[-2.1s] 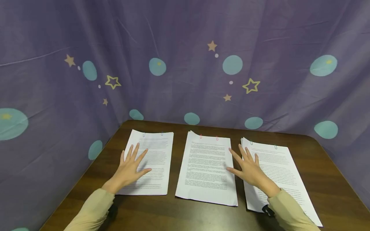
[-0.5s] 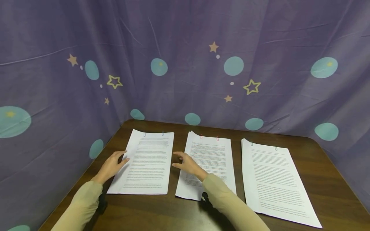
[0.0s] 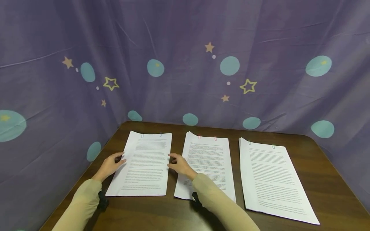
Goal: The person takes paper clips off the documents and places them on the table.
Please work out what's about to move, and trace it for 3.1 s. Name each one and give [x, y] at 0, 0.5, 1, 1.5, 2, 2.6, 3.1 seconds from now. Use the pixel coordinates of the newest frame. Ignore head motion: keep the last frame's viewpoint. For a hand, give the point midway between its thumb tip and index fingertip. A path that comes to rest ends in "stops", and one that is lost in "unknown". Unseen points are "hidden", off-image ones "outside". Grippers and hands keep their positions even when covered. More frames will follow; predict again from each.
stack of printed white pages: [145, 163] [147, 163] [147, 164] [144, 161] [148, 157] [163, 156] [179, 155]
blue paper clip: [161, 135] [162, 135] [162, 136] [159, 128] [162, 120] [175, 116] [189, 115]
blue paper clip: [142, 136] [144, 136] [143, 135] [139, 128] [140, 122] [152, 118] [167, 118]
left hand: [120, 157] [121, 158] [119, 159] [114, 157] [119, 153] [134, 151] [149, 151]
right hand: [164, 160] [164, 162] [164, 162] [164, 160] [170, 154] [187, 149] [203, 149]

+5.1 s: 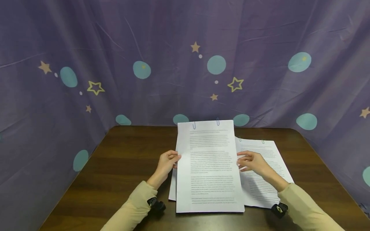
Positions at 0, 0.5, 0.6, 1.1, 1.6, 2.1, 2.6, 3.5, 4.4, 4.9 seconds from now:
blue paper clip: [218, 122] [221, 122] [221, 121] [223, 123] [223, 123] [224, 124] [226, 121] [248, 124] [273, 139] [282, 151]
right hand: [233, 157] [235, 134] [232, 131] [224, 120] [220, 119] [220, 120] [222, 117] [246, 118] [271, 136] [281, 147]

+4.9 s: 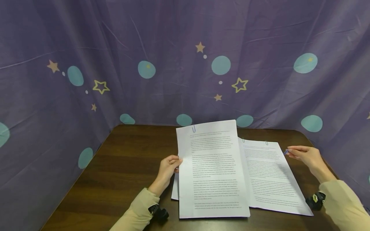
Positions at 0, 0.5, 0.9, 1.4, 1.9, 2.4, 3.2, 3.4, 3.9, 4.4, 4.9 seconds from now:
blue paper clip: [286, 153] [293, 161] [295, 164] [295, 167] [296, 167] hidden hidden hidden [296, 165] stops
right hand: [285, 149] [291, 157] [293, 161] [296, 167] [296, 167] [287, 159] [257, 142] [248, 139] [223, 133] [206, 128] [197, 126]

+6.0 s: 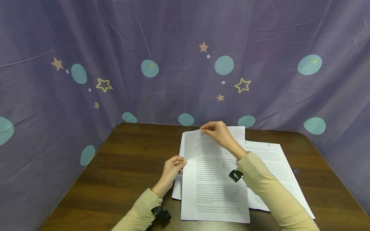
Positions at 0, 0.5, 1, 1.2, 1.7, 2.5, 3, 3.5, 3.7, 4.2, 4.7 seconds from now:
stack of printed white pages: [215, 173] [215, 173] [216, 174] [216, 173] [215, 172] [212, 172] [211, 171] [209, 170] [208, 170] [206, 169] [205, 168]
blue paper clip: [202, 133] [203, 134] [203, 133] [204, 132] [203, 129] [215, 125] [227, 128] [241, 134] [249, 136] [266, 145] [282, 155]
left hand: [182, 162] [182, 162] [183, 163] [183, 162] [182, 162] [180, 162] [178, 161] [177, 161] [176, 161] stops
right hand: [197, 130] [198, 130] [199, 128] [198, 127] [199, 124] [212, 120] [224, 122] [239, 128] [247, 131] [263, 140] [281, 151]

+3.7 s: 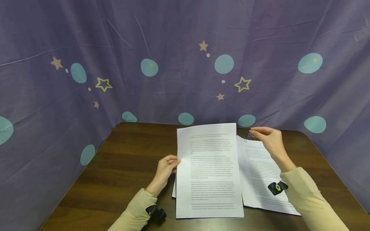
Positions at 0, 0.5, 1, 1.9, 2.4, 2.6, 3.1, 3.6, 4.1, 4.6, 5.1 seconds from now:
blue paper clip: [249, 135] [266, 144] [283, 154] [298, 168] [301, 172] [302, 173] [303, 174] stops
right hand: [247, 130] [263, 139] [281, 150] [293, 163] [296, 167] [297, 169] [298, 171] [299, 172] [298, 171] [284, 163] [263, 157]

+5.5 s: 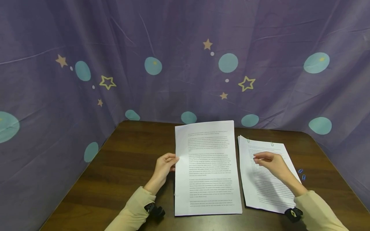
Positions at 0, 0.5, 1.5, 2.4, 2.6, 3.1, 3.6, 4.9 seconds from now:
stack of printed white pages: [206, 167] [207, 167] [190, 165] [165, 161] [160, 160] [153, 159] [150, 159] [150, 161]
left hand: [175, 158] [174, 158] [158, 157] [136, 152] [133, 152] [126, 150] stops
right hand: [250, 158] [236, 162] [215, 160] [188, 157] [184, 157] [175, 157] [170, 159] [168, 159]

